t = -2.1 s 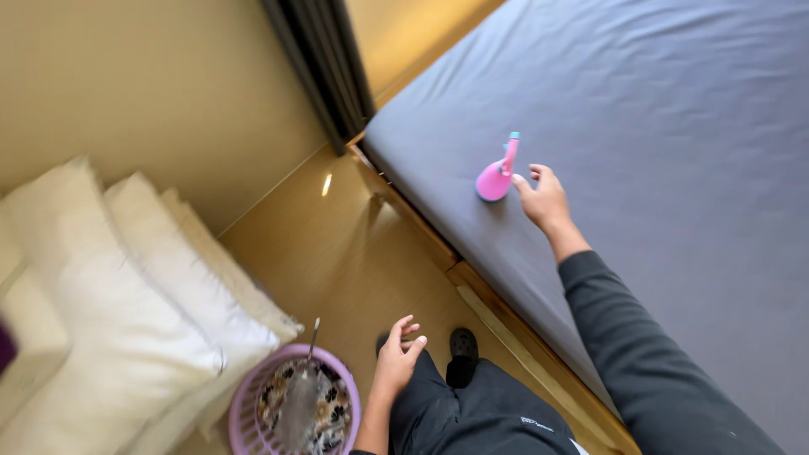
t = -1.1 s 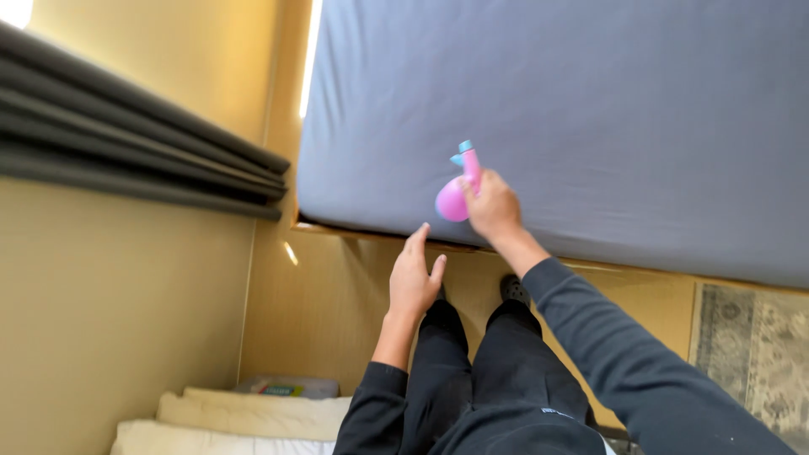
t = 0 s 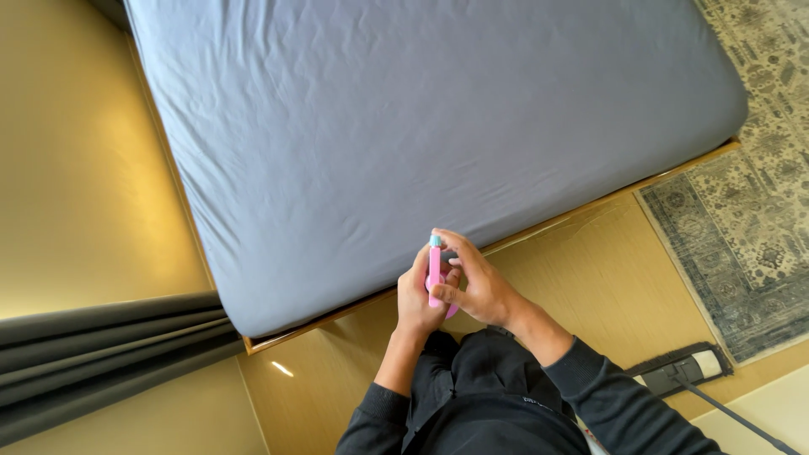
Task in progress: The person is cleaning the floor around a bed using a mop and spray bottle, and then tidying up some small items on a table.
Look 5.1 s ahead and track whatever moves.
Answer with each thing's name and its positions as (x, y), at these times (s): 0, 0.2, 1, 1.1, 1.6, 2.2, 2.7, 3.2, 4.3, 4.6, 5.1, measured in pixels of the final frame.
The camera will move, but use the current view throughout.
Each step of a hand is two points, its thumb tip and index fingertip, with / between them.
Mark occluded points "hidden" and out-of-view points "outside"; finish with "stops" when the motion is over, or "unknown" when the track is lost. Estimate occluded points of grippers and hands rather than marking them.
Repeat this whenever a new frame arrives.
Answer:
pink spray bottle with blue nozzle: (437, 278) (483, 285) (578, 297) (574, 291) (623, 303) (753, 398) outside outside outside outside outside
left hand: (456, 267)/(439, 239) (502, 279)/(497, 260) (614, 294)/(622, 277) (615, 288)/(613, 272) (677, 306)/(681, 283) outside outside outside outside outside outside
right hand: (434, 289)/(440, 232) (485, 304)/(475, 240) (600, 273)/(571, 257) (594, 276)/(589, 247) (595, 320)/(656, 292) (698, 400)/(716, 374) (788, 450)/(796, 439) (773, 442)/(801, 445) outside outside outside

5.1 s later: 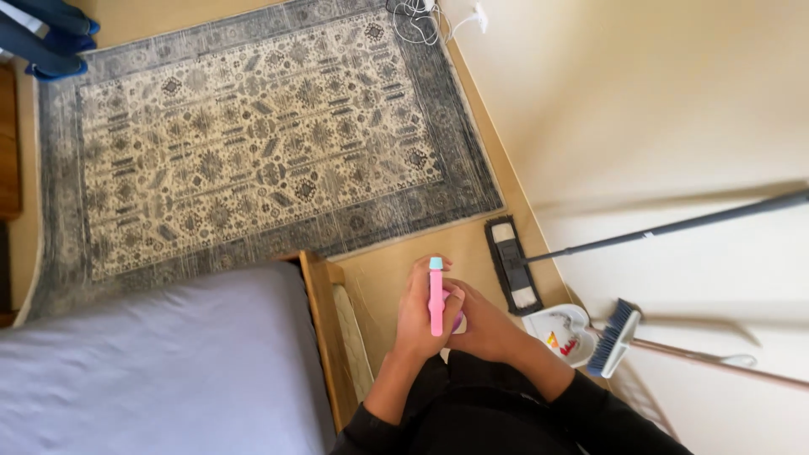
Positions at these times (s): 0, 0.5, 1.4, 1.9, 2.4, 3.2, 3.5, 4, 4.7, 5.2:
pink spray bottle with blue nozzle: (441, 303) (429, 122) outside outside outside outside outside stops
left hand: (456, 291)/(445, 262) (444, 107)/(431, 82) outside outside outside outside outside outside outside outside
right hand: (438, 340)/(434, 282) (422, 154)/(420, 124) outside outside outside outside outside outside stops

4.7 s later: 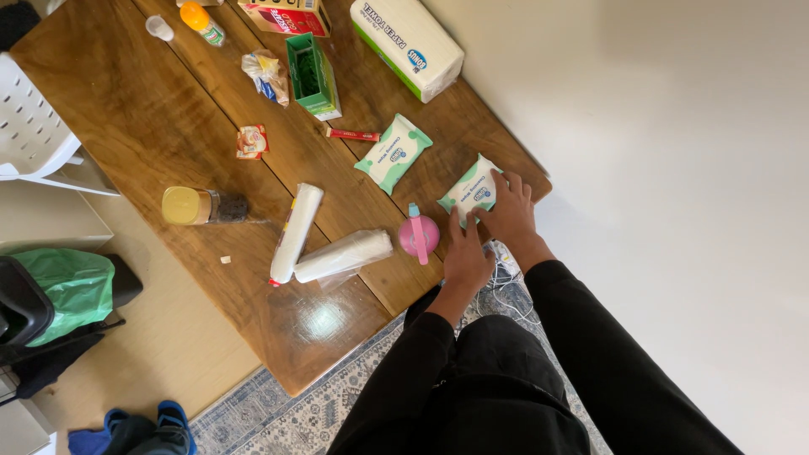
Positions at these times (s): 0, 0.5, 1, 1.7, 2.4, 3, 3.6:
green and white wet wipes pack: (474, 191) (472, 190) (477, 196) (526, 233) (501, 226) (488, 226) (486, 225)
left hand: (491, 252)/(466, 211) (489, 254)/(465, 208) (485, 251)/(469, 200) (494, 252)/(510, 243) (475, 261)/(490, 243) (465, 252)/(480, 261) (464, 252)/(478, 264)
right hand: (475, 212)/(493, 173) (481, 208)/(486, 173) (492, 197)/(503, 179) (554, 244)/(581, 207) (504, 255)/(511, 250) (497, 246)/(497, 244) (501, 242)/(500, 243)

